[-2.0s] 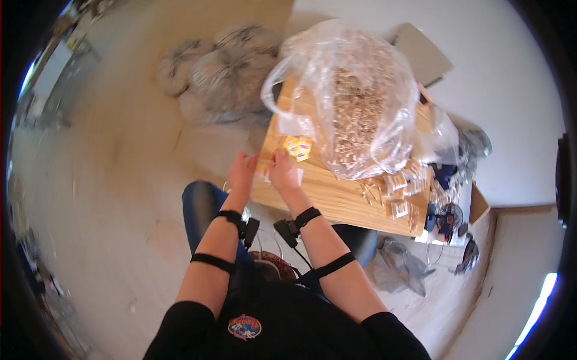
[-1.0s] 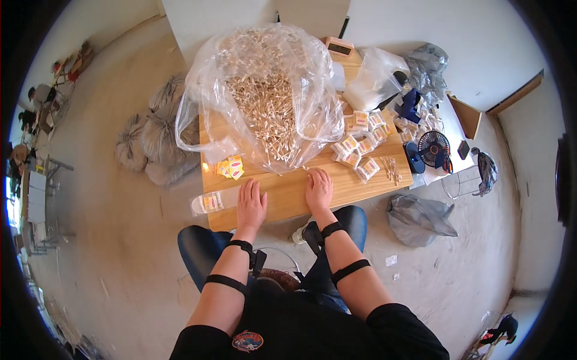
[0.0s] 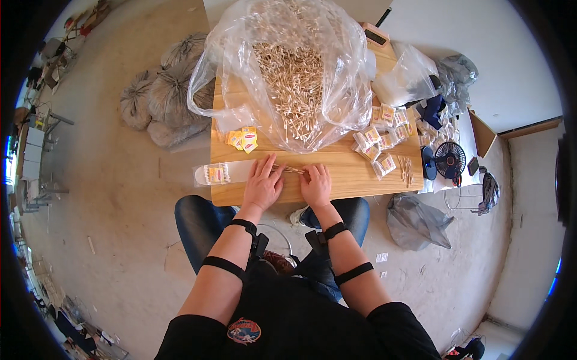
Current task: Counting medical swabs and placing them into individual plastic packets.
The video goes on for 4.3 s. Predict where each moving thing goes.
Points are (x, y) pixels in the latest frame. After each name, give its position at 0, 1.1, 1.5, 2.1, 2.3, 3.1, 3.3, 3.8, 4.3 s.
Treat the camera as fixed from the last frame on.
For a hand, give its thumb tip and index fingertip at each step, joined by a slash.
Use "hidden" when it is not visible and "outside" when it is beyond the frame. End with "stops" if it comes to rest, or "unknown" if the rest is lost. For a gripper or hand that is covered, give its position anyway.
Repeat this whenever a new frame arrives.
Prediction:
small bunch of cotton swabs: (290, 169) (289, 170) (284, 174) (280, 176) stops
left hand: (280, 179)/(284, 163) (280, 179)/(284, 162) (274, 174)/(274, 160) (271, 173)/(269, 165) (275, 179)/(273, 163) (276, 176)/(270, 156) (277, 176)/(271, 163) (277, 176)/(270, 164) (276, 174)/(268, 155)
right hand: (304, 173)/(305, 168) (302, 167)/(302, 164) (295, 165)/(298, 162) (314, 143)/(320, 145) (322, 148)/(325, 151) (292, 165)/(290, 161) (299, 155)/(303, 149) (313, 154)/(315, 155) (284, 164)/(282, 161)

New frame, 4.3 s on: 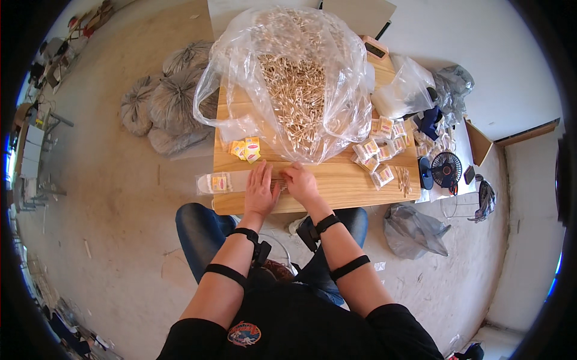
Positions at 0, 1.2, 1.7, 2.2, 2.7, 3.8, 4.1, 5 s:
right hand: (285, 174)/(283, 171) (302, 146)/(307, 146) (300, 169)/(302, 169) (305, 162)/(311, 158) (327, 168)/(330, 168) (278, 192)/(288, 171) (275, 189)/(279, 168) (277, 187)/(284, 166)

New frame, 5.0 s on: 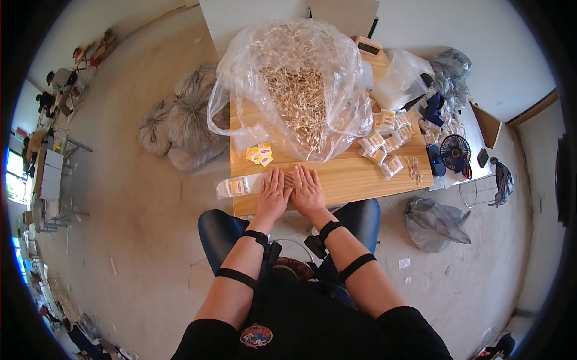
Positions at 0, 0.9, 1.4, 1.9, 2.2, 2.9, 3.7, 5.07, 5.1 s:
small bunch of cotton swabs: (288, 180) (287, 181) (277, 182) (252, 185) (251, 186) hidden hidden hidden hidden
handful of loose cotton swabs: hidden hidden hidden hidden hidden hidden (309, 136) (304, 152) (304, 152)
left hand: (291, 189)/(280, 171) (291, 190)/(282, 172) (229, 176)/(219, 168) (234, 176)/(225, 169) (233, 176)/(226, 170) (228, 174)/(227, 183) (295, 187)/(290, 173) stops
right hand: (292, 189)/(296, 168) (290, 188)/(291, 169) (284, 189)/(286, 169) (257, 192)/(259, 173) (255, 194)/(259, 172) (243, 199)/(252, 173) (306, 143)/(316, 128) (309, 180)/(312, 172) (310, 178)/(313, 172)

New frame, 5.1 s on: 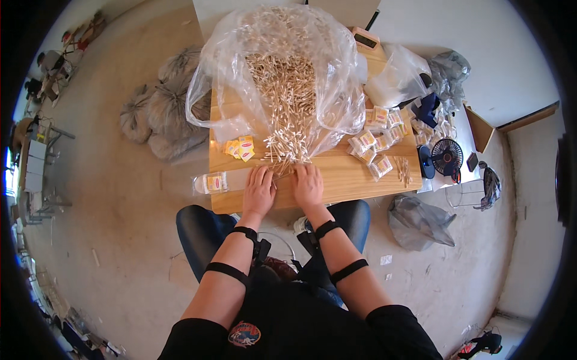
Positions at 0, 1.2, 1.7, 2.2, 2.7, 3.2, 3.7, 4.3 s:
small bunch of cotton swabs: hidden (270, 185) (274, 187) (281, 188) (283, 191) (278, 193) stops
left hand: (273, 184)/(271, 171) (263, 185)/(264, 184) (265, 175)/(264, 168) (267, 179)/(266, 178) (269, 189)/(269, 184) (271, 182)/(267, 176) (270, 167)/(264, 163) (266, 180)/(261, 179)
right hand: (293, 174)/(297, 167) (304, 191)/(307, 190) (283, 181)/(284, 174) (302, 176)/(301, 173) (301, 184)/(295, 178) (299, 167)/(305, 165) (314, 170)/(317, 172) (313, 171)/(316, 171)

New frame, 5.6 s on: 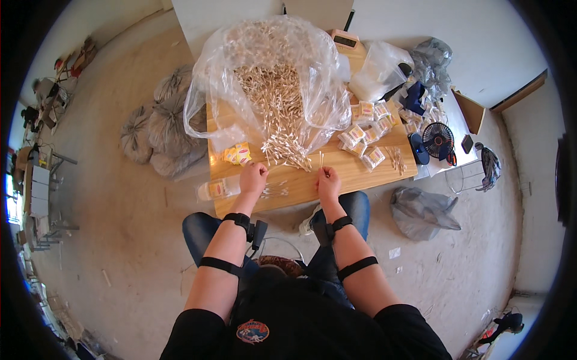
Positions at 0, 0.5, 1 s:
right hand: (319, 168)/(317, 171) (289, 173)/(287, 172) (299, 167)/(299, 165)

